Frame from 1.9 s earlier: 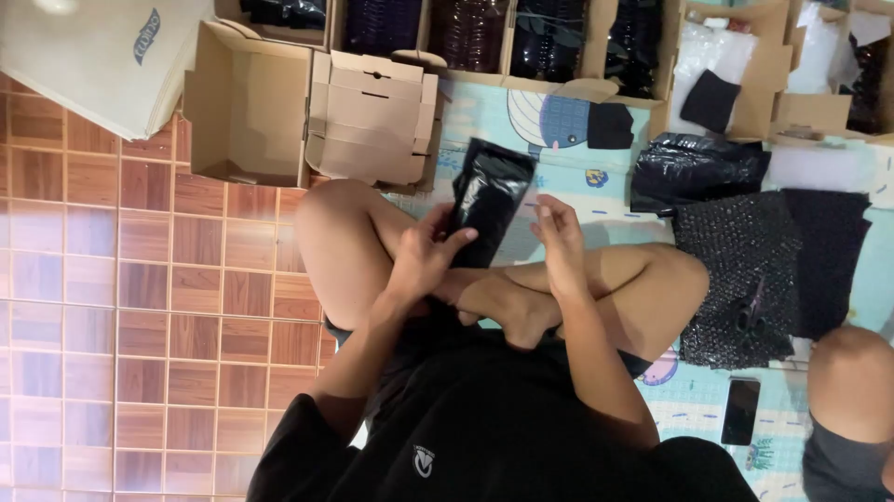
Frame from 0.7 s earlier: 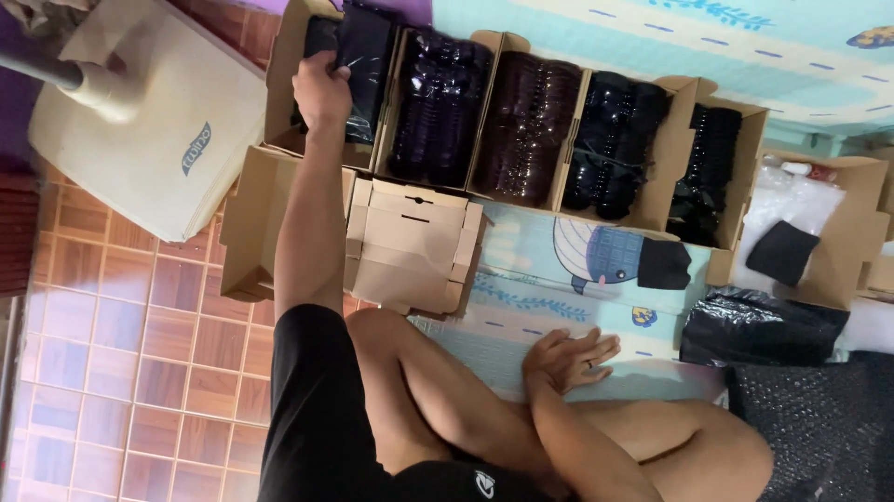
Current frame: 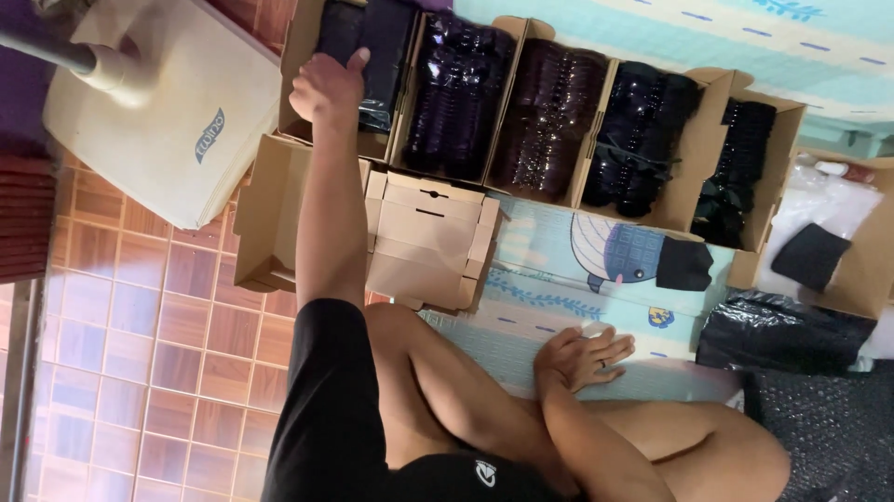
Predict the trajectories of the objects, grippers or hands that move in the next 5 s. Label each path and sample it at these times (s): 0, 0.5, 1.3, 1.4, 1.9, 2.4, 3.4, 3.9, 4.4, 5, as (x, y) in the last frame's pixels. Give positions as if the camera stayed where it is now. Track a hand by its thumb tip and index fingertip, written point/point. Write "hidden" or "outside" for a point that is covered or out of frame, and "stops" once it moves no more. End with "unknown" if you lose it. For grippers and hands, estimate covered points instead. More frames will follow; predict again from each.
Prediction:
black plastic packet: (383, 64) (383, 62) (360, 77) (380, 58) stops
glasses with dark red arms: hidden hidden hidden hidden hidden hidden hidden (555, 127) (602, 294) (597, 347)
left hand: (366, 51)/(329, 84) (343, 86)/(343, 92) (322, 90)/(335, 119) (342, 135)/(334, 130) (516, 324)/(509, 252) (503, 303)/(512, 261) (528, 392)/(529, 287) (522, 389)/(532, 292) (529, 387)/(533, 288) (535, 393)/(539, 305)
right hand: (582, 331)/(610, 326) (587, 335)/(616, 329) (576, 320)/(602, 318) (572, 314)/(597, 313) (564, 289)/(595, 286) (557, 275)/(554, 263) (554, 112)/(557, 114) (547, 130)/(544, 135) (615, 299)/(610, 287) (601, 350)/(604, 342)

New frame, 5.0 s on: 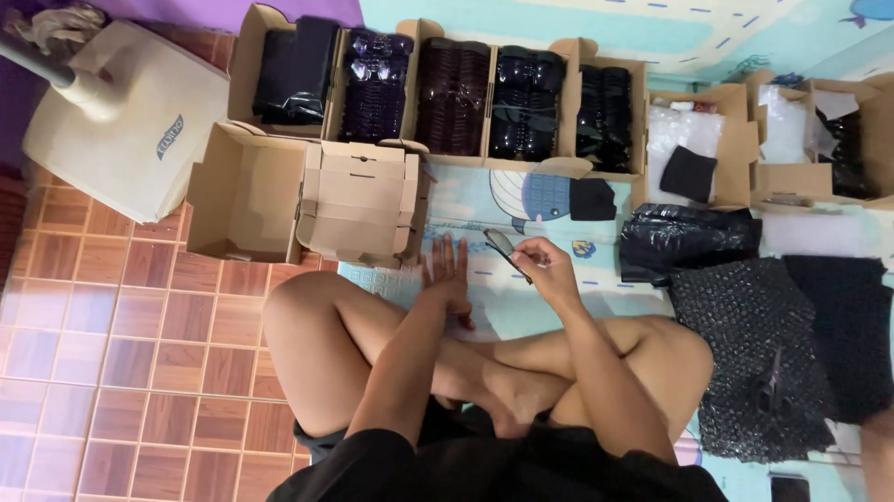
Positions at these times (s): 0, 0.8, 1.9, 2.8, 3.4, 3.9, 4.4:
glasses with dark red arms: (510, 257) (513, 270) (514, 261) (521, 259) (534, 275) (527, 278) (530, 307)
left hand: (474, 325)/(459, 241) (496, 268)/(502, 261) (470, 258)/(488, 250) (464, 253)/(478, 255) (484, 282)/(493, 274) (479, 275)/(496, 278) (487, 291)/(503, 297)
right hand: (513, 257)/(515, 250) (519, 268)/(515, 262) (564, 266)/(551, 256) (579, 269)/(563, 256) (585, 274)/(580, 261) (578, 280)/(571, 267) (583, 335)/(549, 303)

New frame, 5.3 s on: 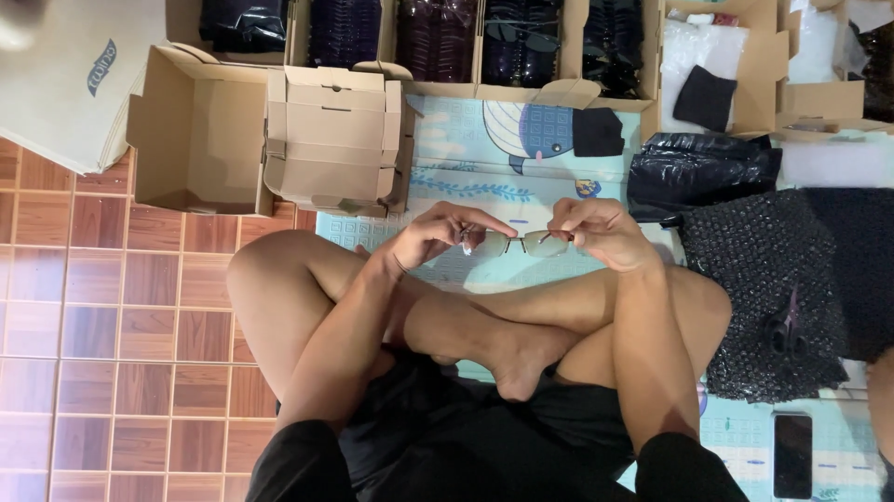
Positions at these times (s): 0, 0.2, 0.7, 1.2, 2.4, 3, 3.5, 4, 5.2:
glasses with dark red arms: (515, 241) (519, 231) (524, 180) (516, 172) (507, 185) (481, 193) (490, 202) (502, 187) (516, 191)
left hand: (451, 247)/(510, 227) (451, 242)/(510, 218) (468, 188)/(470, 178) (464, 178)/(465, 171) (454, 175)/(460, 165) (434, 157)/(443, 145) (453, 177)/(468, 145) (447, 174)/(461, 148) (484, 218)/(482, 186)
right hand: (572, 239)/(562, 229) (575, 229)/(568, 219) (576, 182)/(574, 172) (557, 189)/(567, 167) (533, 203)/(559, 184) (512, 222)/(521, 205) (507, 254)/(501, 204) (543, 218)/(542, 194) (525, 209)/(557, 173)

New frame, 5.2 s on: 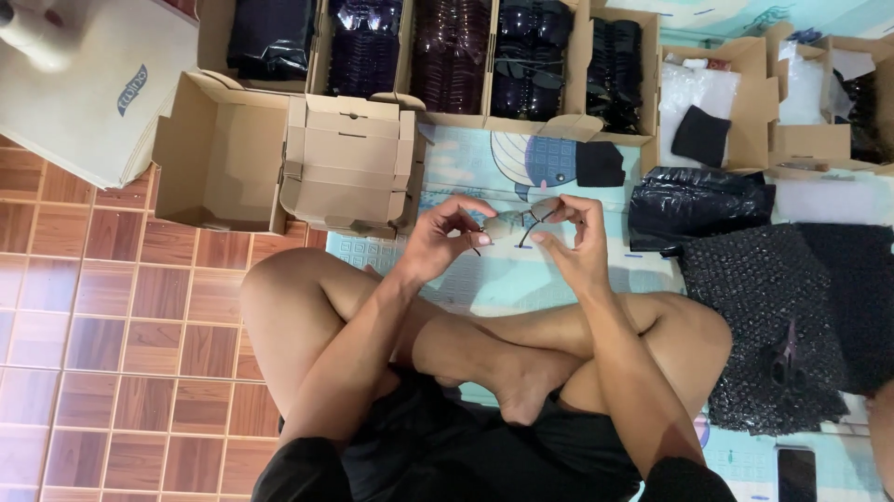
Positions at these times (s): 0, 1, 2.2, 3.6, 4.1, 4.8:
glasses with dark red arms: (522, 216) (520, 230) (520, 255) (504, 226) stops
left hand: (491, 241)/(490, 211) (496, 250)/(516, 226) (488, 228)/(487, 228) (465, 199)/(475, 190) (467, 201)/(476, 189) (478, 218)/(474, 182)
right hand: (531, 234)/(561, 200) (563, 215)/(559, 208) (569, 299)/(524, 254) (545, 264)/(535, 236) (542, 270)/(535, 243) (539, 263)/(533, 233)

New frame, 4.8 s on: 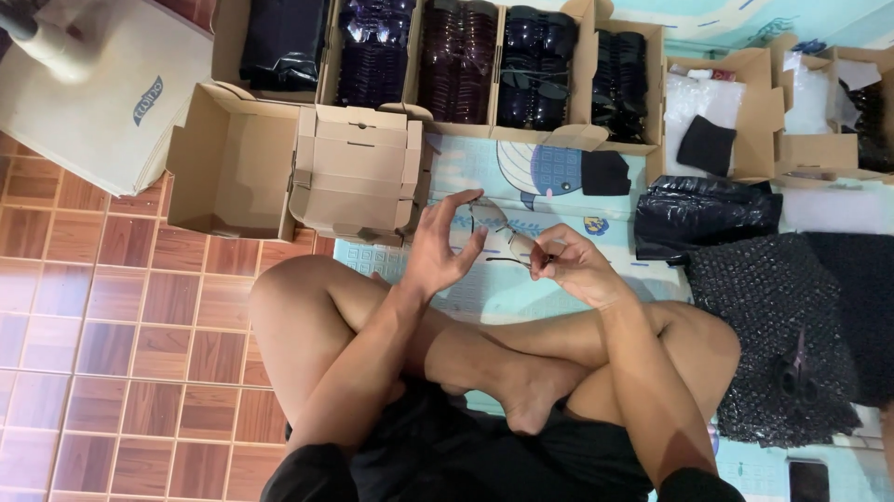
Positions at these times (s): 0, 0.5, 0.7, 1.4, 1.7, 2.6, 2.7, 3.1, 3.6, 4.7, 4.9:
glasses with dark red arms: (508, 231) (505, 229) (508, 226) (521, 249) (529, 236) (518, 236) (519, 238) (520, 248) (518, 247) stops
left hand: (484, 227)/(480, 191) (485, 233)/(476, 194) (474, 222)/(476, 193) (514, 256)/(526, 236) (494, 230)/(502, 237) (505, 254)/(514, 236) (503, 257)/(516, 237) (505, 260)/(517, 243) (502, 259)/(515, 241) (501, 249)/(515, 239) (502, 249)/(514, 241)
right hand: (544, 272)/(539, 242) (546, 268)/(538, 240) (552, 259)/(543, 235) (540, 248)/(539, 236) (556, 225)/(549, 229) (545, 227)/(541, 230) (542, 224)/(539, 232) (526, 231)/(531, 240) (543, 218)/(525, 236) (549, 230)/(528, 217) (535, 246)/(526, 221)

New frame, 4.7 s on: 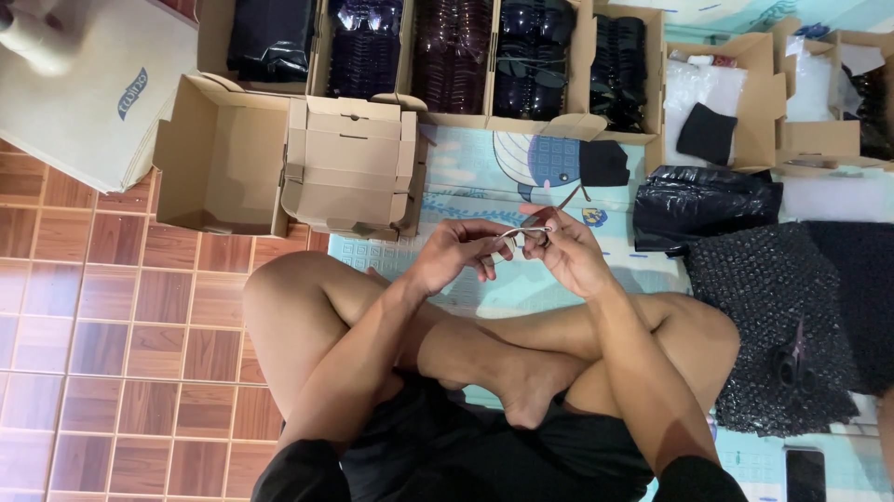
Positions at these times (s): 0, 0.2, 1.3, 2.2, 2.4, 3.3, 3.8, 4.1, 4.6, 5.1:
left hand: (498, 242)/(512, 232) (499, 242)/(512, 234) (504, 244)/(515, 233) (496, 224)/(506, 226) (474, 212)/(497, 214) (504, 248)/(494, 219) (505, 243)/(500, 243) (507, 259)/(504, 280) (504, 264)/(488, 284) (500, 244)/(496, 276)
right hand: (547, 222)/(525, 209) (533, 238)/(523, 213) (565, 215)/(528, 205) (533, 232)/(531, 221) (534, 230)/(539, 226) (505, 256)/(505, 245) (517, 237)/(522, 223) (509, 241)/(516, 232) (512, 228)/(517, 244) (532, 221)/(523, 226)

